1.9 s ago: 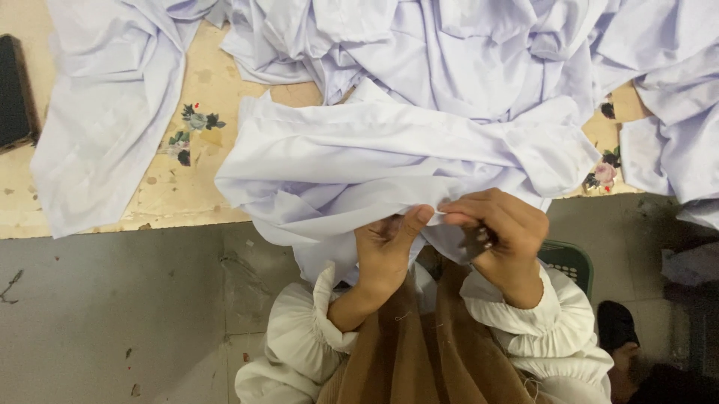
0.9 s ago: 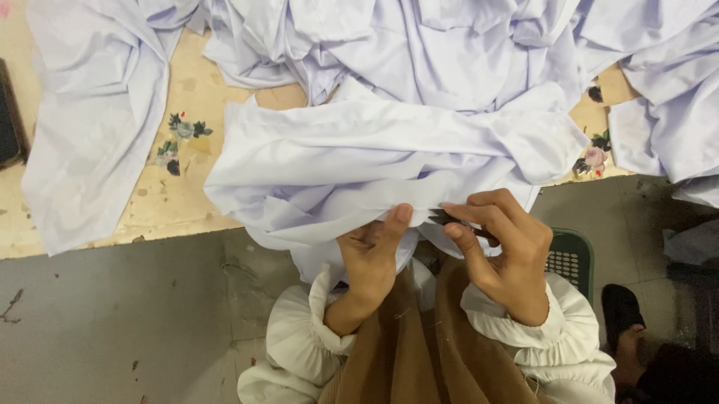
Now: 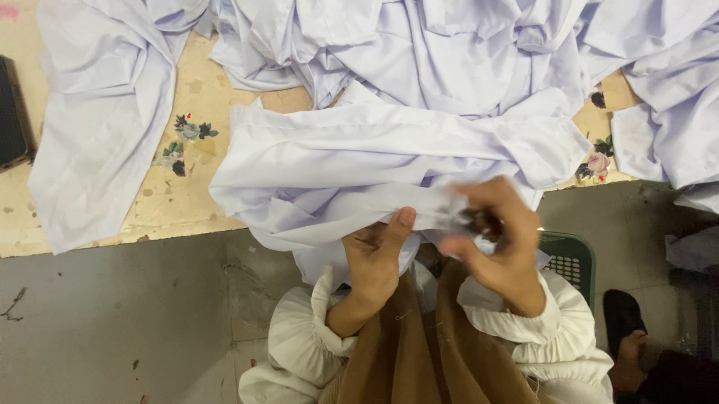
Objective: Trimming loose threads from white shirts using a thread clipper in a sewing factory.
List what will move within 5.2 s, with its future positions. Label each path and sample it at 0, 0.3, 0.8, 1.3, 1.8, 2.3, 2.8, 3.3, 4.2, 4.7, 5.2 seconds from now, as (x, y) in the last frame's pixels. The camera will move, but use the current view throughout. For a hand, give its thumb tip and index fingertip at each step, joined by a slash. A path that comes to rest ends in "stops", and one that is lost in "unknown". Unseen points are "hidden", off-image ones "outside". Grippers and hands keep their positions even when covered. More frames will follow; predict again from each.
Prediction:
white shirt: (388, 171) (381, 171) (389, 174) (392, 177) (388, 181) (384, 178) (376, 177) (381, 175) (378, 171) (373, 164) (379, 165)
black thread clipper: (481, 222) (585, 213) (598, 225) (606, 246) (619, 293) (681, 356) (484, 188) (442, 173) (525, 106) (468, 194) (509, 262)
left hand: (409, 212)/(397, 189) (383, 200)/(379, 205) (329, 154)/(327, 137) (431, 235)/(447, 241) (459, 215)/(425, 249) (472, 247)/(453, 266) (396, 220)/(401, 209) (398, 199)/(367, 170) (393, 196)/(357, 214) (406, 217)/(350, 202) (409, 214)/(374, 208)
right hand: (463, 222)/(472, 196) (557, 187)/(564, 200) (548, 206)/(555, 191) (564, 219)/(561, 222) (583, 297)/(589, 271) (618, 336)/(600, 348) (459, 181)/(472, 151) (431, 172)/(433, 140) (480, 77)/(474, 68) (426, 168)/(424, 161) (454, 244)/(440, 231)

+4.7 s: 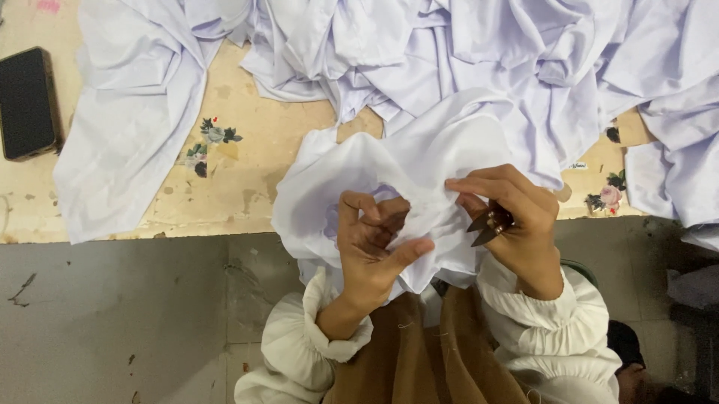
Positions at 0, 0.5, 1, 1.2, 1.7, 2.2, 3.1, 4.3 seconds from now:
black thread clipper: (491, 222) (530, 293) (471, 229) (460, 228) (485, 250) (523, 224) (511, 237) (473, 227)
left hand: (426, 239)/(373, 219) (430, 236)/(397, 228) (424, 244)/(411, 240) (422, 243)/(419, 239) (436, 258)/(411, 227) (421, 255)/(396, 223) (422, 264)/(390, 218) (421, 266)/(385, 211)
right hand: (450, 194)/(449, 187) (477, 271)/(461, 256) (454, 239)/(470, 213) (452, 235)/(465, 216) (452, 260)/(481, 226) (500, 244)/(523, 210) (479, 243)/(492, 215) (459, 233)/(468, 222)

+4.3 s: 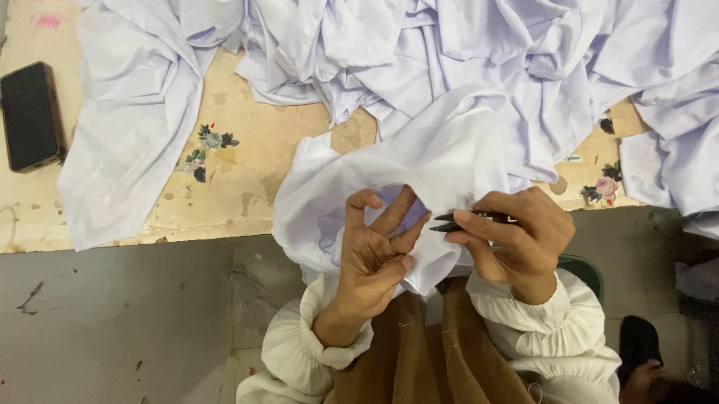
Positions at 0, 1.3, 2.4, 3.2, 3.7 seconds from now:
white shirt: (399, 182) (407, 206) (419, 204) (426, 195) (414, 198)
black thread clipper: (463, 221) (509, 226) (504, 221) (599, 202) (453, 269)
left hand: (414, 262)/(376, 208) (450, 237)/(427, 220) (464, 242)/(448, 201) (328, 175)/(330, 160) (355, 157)/(364, 182)
right hand: (450, 227)/(458, 216) (466, 216)/(491, 196) (503, 230)/(494, 210) (539, 170)/(574, 167) (406, 261)/(411, 239)

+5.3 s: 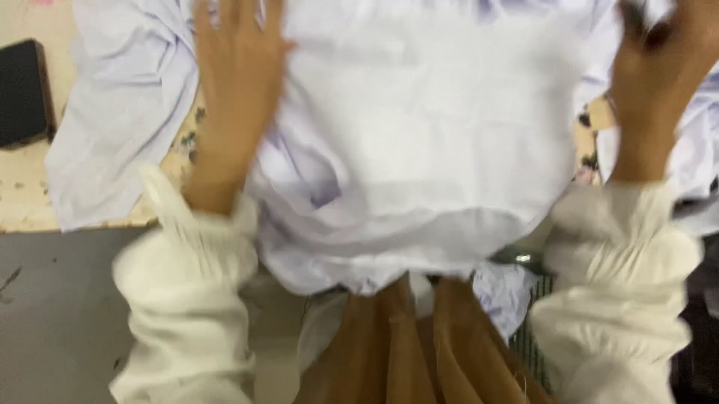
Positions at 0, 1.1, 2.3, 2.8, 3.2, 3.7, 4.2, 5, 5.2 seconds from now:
white shirt: (416, 157) (391, 156) (386, 144) (387, 141) (390, 151) (402, 164) (405, 162) (405, 169) (403, 170)
black thread clipper: (640, 25) (458, 186) (401, 184) (406, 184) (424, 184) (461, 201) (521, 226) (462, 191) (467, 211)
right hand: (623, 14)/(635, 31) (440, 167)/(438, 155) (415, 185)/(402, 188) (418, 176)/(401, 180) (410, 172)/(405, 166) (430, 197)/(430, 187) (471, 212)/(464, 209) (435, 197)/(447, 175) (444, 177)/(444, 184)

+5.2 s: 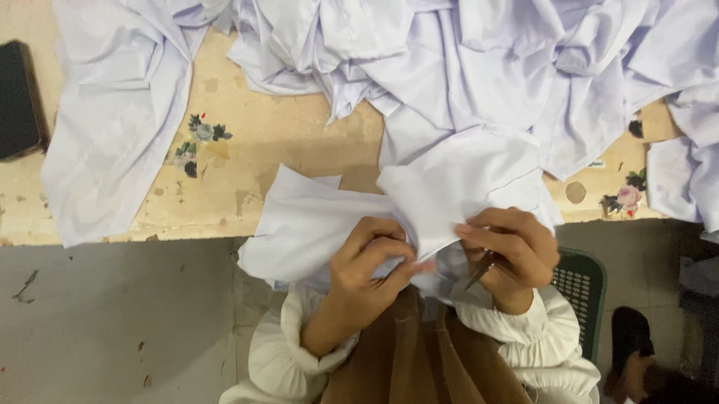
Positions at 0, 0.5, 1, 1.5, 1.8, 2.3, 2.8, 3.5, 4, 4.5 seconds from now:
white shirt: (410, 215) (406, 231) (402, 235) (409, 236) (415, 250) (436, 262) (448, 284) (446, 283) (442, 282) (438, 271)
black thread clipper: (483, 267) (483, 254) (508, 223) (528, 199) (518, 194) (635, 246) (697, 371) (527, 259) (525, 265) outside
left hand: (423, 257)/(410, 253) (404, 255)/(404, 268) (394, 256)/(394, 266) (387, 236)/(402, 217) (467, 209)/(456, 175) (483, 235)/(497, 232) (477, 252)/(427, 287) (467, 263)/(480, 264) (473, 273)/(488, 257) (423, 275)/(443, 298)
right hand: (458, 224)/(458, 231) (446, 245)/(457, 238) (560, 323)/(517, 310) (500, 185)/(517, 173) (487, 187)/(512, 149) (575, 203)/(584, 201) (598, 300)/(592, 311) (513, 270)/(538, 247) (527, 277)/(535, 257) outside/(550, 389)

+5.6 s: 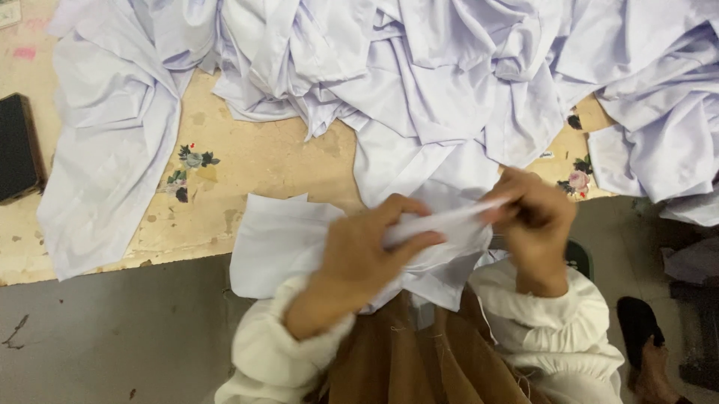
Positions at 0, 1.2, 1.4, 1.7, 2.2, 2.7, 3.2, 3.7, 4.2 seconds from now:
white shirt: (410, 247) (411, 247) (406, 250) (402, 250) (401, 250) (404, 249) (393, 252) (395, 262) (394, 261)
black thread clipper: (526, 215) (487, 276) (479, 233) (468, 240) (448, 253) (542, 208) (456, 243) (443, 240) (442, 239)
left hand: (432, 239)/(421, 222) (368, 268)/(403, 276) (384, 273)/(408, 288) (388, 269)/(405, 284) (381, 274)/(406, 288) (381, 231)/(365, 242) (376, 225)/(367, 260) (383, 232)/(383, 266) (383, 230)/(360, 271)
right hand: (511, 214)/(486, 214) (491, 231)/(485, 247) (478, 217)/(484, 220) (454, 247)/(477, 229) (442, 257)/(454, 245) (504, 202)/(493, 219) (451, 253)/(455, 228) (437, 243)/(445, 227) (436, 244)/(443, 227)

